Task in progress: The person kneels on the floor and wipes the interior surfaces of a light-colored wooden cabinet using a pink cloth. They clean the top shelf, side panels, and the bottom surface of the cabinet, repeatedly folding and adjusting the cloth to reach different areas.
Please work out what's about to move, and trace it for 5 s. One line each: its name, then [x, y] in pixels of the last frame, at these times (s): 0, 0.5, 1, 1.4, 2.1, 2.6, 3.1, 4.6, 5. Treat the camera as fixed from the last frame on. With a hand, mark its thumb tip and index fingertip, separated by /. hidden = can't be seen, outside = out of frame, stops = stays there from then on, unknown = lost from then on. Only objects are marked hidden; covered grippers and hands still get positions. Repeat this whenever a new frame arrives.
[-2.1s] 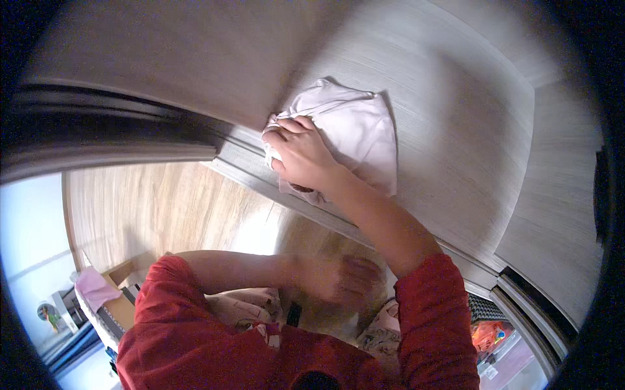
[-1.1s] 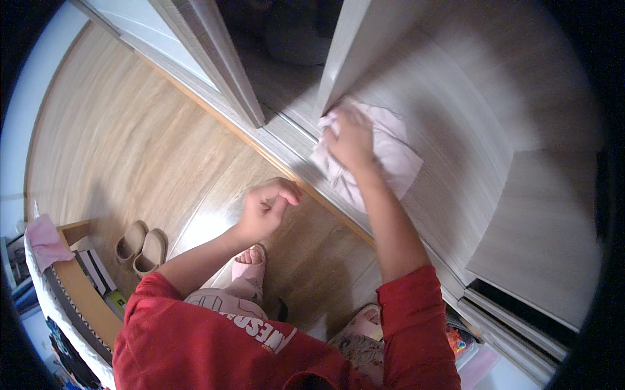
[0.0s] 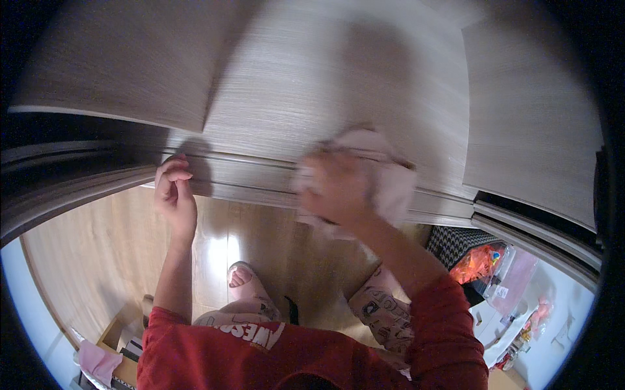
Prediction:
pale pink cloth: [363, 180] [386, 199] [446, 212] [336, 196] [274, 239] [243, 243] [441, 193] [366, 140] [448, 132]
left hand: [183, 173]/[188, 177] [209, 177]/[213, 187] [190, 196]/[191, 206] [227, 199]/[229, 186] [238, 266]/[243, 239] [178, 254]/[210, 228] [232, 262]/[243, 228] [191, 126]/[166, 114] [183, 123]/[173, 114]
right hand: [309, 186]/[309, 160] [336, 187]/[346, 163] [443, 192]/[455, 182] [319, 169]/[312, 153] [280, 186]/[245, 188] [275, 196]/[238, 209] [466, 164]/[442, 152] [320, 126]/[317, 114] [429, 86]/[430, 82]

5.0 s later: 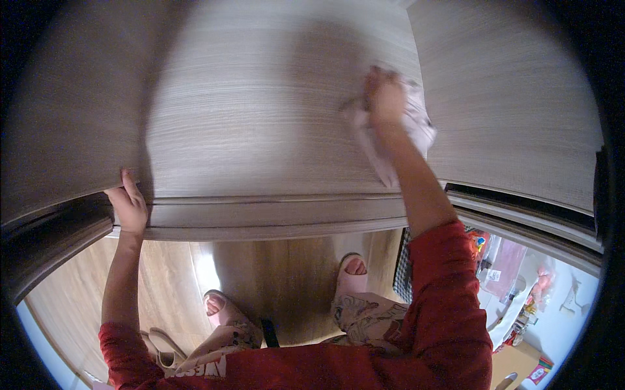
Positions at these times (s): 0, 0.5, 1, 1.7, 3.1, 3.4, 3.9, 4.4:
pale pink cloth: [398, 125] [388, 78] [333, 85] [268, 38] [193, 225] [184, 220] [160, 225] [145, 228]
left hand: [126, 173]/[117, 166] [131, 175]/[128, 171] [131, 178]/[127, 172] [135, 185]/[132, 178] [172, 227]/[178, 205] [146, 211]/[144, 195] [105, 169]/[101, 160] [126, 154]/[122, 143]
right hand: [369, 79]/[371, 74] [377, 39]/[379, 38] [305, 68]/[304, 61] [227, 33]/[229, 27] [157, 198]/[155, 183] [177, 184]/[174, 158] [213, 168]/[206, 154] [288, 170]/[279, 156]

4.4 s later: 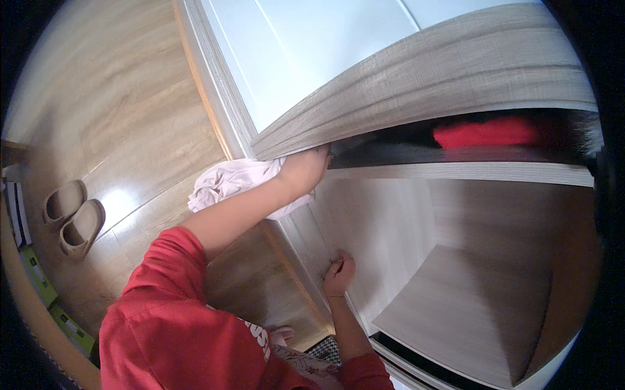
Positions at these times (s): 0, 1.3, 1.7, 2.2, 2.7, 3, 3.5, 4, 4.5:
pale pink cloth: [249, 180] [242, 180] [246, 177] [248, 181] [254, 179] [255, 178] [257, 169] [254, 186] [246, 167]
left hand: [321, 156]/[322, 145] [329, 139]/[335, 132] [347, 131]/[348, 124] [344, 129]/[345, 120] [308, 175]/[312, 161] [298, 166]/[300, 157] [297, 124]/[293, 117] [296, 146]/[294, 145] [284, 115]/[280, 107]
right hand: [339, 260]/[342, 251] [337, 260]/[340, 253] [337, 260]/[340, 252] [334, 264]/[338, 256] [335, 264]/[338, 257] [331, 261]/[334, 256] [326, 259]/[328, 254] stops

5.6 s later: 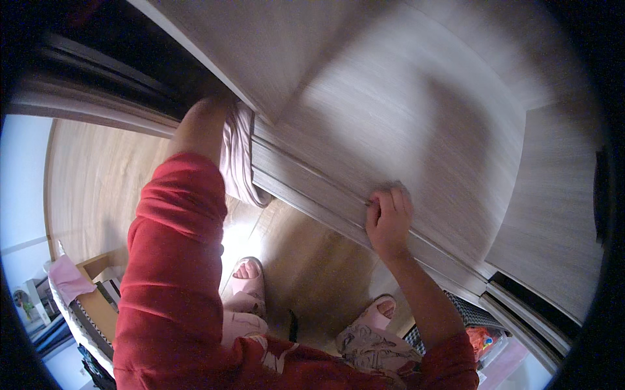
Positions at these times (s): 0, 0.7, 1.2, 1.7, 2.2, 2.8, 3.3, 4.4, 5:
pale pink cloth: [239, 156] [230, 157] [265, 171] [263, 173] [320, 228] [330, 225] [313, 261] [341, 285] [295, 302]
left hand: [227, 85]/[225, 81] [213, 99]/[210, 92] [255, 139]/[247, 130] [254, 159]/[259, 140] [247, 223]/[262, 205] [254, 226]/[256, 212] [273, 318]/[293, 311] [260, 305]/[282, 269] [259, 337]/[288, 328]
right hand: [374, 207]/[377, 200] [374, 203]/[376, 197] [372, 201]/[375, 195] [382, 202]/[382, 197] [313, 269]/[325, 221] [272, 234]/[268, 212] [324, 234]/[330, 207] [369, 309]/[362, 281] [316, 336]/[317, 309]

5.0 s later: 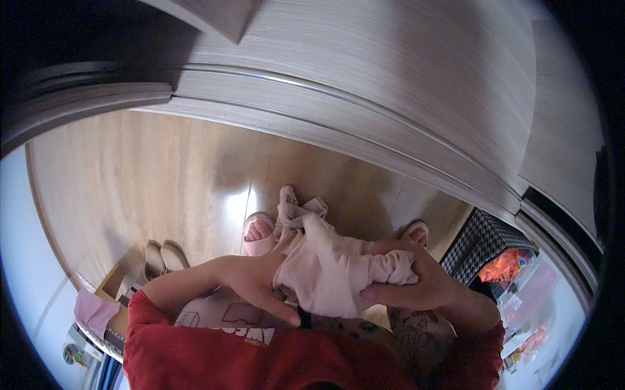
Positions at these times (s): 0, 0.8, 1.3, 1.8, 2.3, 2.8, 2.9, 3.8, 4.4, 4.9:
pale pink cloth: [327, 265] [371, 233] [309, 259] [293, 270] [306, 277] [354, 191] [394, 157] [368, 106] [352, 107] [364, 112]
left hand: [294, 318]/[324, 296] [240, 259]/[245, 238] [228, 329]/[242, 299] [345, 214]/[337, 185] [216, 358]/[244, 312] [93, 254]/[72, 223] [95, 222]/[78, 184] [198, 109]/[207, 100] [207, 85]/[203, 70] [290, 154]/[275, 105]
right hand: [367, 309]/[359, 270] [460, 255]/[452, 217] [368, 225]/[360, 204] [367, 210]/[355, 201] [385, 220]/[378, 210] [473, 221]/[474, 199] [499, 229]/[508, 207] [470, 189]/[470, 175] [466, 184]/[471, 172] [431, 158]/[430, 137]

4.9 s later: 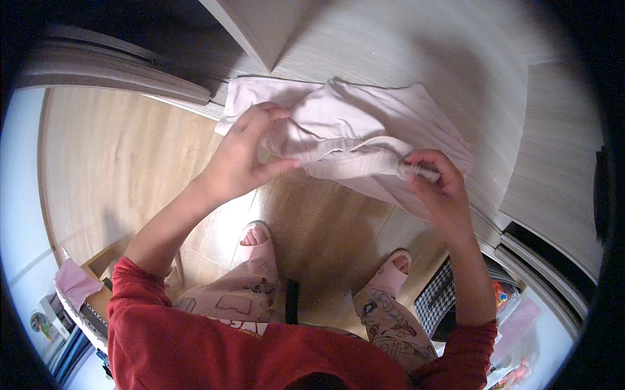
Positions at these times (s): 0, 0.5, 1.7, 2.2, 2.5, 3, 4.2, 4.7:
pale pink cloth: [356, 136] [348, 126] [427, 115] [412, 102] [435, 87] [425, 83] [421, 112] [399, 113]
left hand: [297, 162]/[292, 123] [368, 187]/[380, 169] [308, 60]/[295, 56] [319, 59]/[313, 49] [318, 109]/[311, 100] [292, 106]/[290, 99] [362, 141]/[372, 119] [349, 143]/[349, 137]
right hand: [407, 177]/[408, 161] [372, 180]/[392, 134] [552, 127]/[564, 117] [504, 126]/[501, 115] [430, 112]/[426, 100] [371, 98]/[373, 95] [369, 154]/[371, 133] [351, 158]/[356, 144]

